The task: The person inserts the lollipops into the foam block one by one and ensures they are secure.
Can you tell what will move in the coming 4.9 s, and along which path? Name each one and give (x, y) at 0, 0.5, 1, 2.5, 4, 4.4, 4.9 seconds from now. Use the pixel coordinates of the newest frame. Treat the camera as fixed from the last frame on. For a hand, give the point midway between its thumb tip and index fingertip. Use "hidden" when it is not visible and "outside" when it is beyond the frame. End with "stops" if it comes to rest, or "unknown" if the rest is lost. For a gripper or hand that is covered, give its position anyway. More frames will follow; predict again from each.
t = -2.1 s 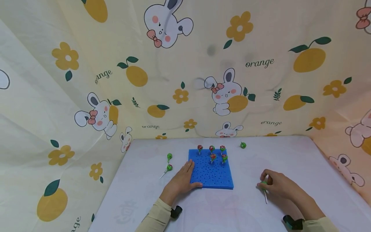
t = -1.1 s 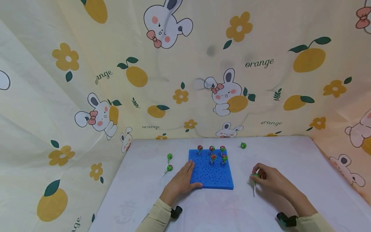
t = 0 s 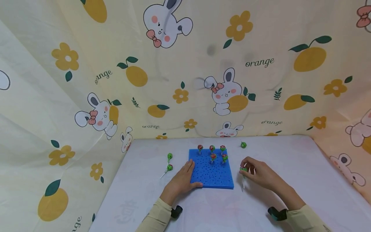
green and red lollipop: (244, 169) (238, 168) (229, 166) (207, 155) (203, 155) stops
right hand: (243, 170) (237, 169) (229, 167) (209, 156) (205, 157) stops

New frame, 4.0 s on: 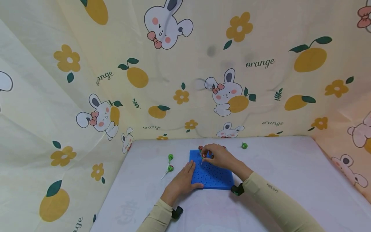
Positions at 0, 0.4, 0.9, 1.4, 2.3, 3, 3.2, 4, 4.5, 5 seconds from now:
right hand: (206, 158) (205, 159) (205, 158) (205, 158) (204, 159) (204, 158) (205, 157) (217, 147) (228, 144) (238, 142)

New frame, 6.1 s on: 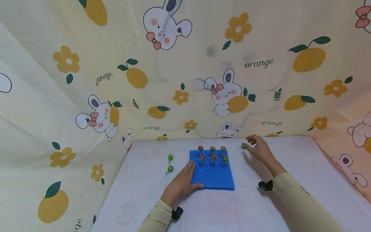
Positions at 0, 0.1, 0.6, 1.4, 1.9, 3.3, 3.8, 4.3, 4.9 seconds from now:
green and red lollipop: (244, 146) (244, 146) (244, 146) (245, 146) (245, 146) (245, 149) (245, 151) (245, 154) (243, 156)
right hand: (248, 142) (248, 142) (248, 144) (247, 146) (247, 148) (247, 150) (247, 152) (247, 155) (245, 157)

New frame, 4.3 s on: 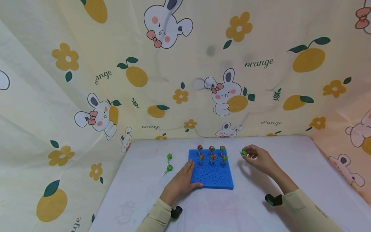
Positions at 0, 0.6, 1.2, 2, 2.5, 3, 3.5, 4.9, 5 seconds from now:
green and red lollipop: (244, 153) (242, 156) (240, 157) (238, 162) (236, 163) (233, 163) (231, 163) (226, 164) (226, 164)
right hand: (246, 154) (245, 156) (243, 157) (241, 161) (238, 163) (235, 163) (233, 163) (229, 164) (229, 165)

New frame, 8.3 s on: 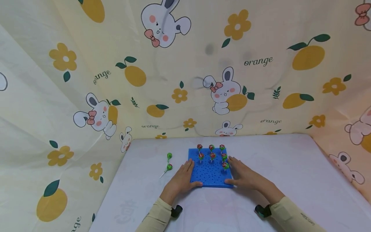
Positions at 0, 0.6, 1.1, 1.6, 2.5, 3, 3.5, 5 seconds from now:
green and red lollipop: (169, 167) (169, 167) (169, 167) (169, 167) (169, 167) (169, 166) (169, 165) (183, 162)

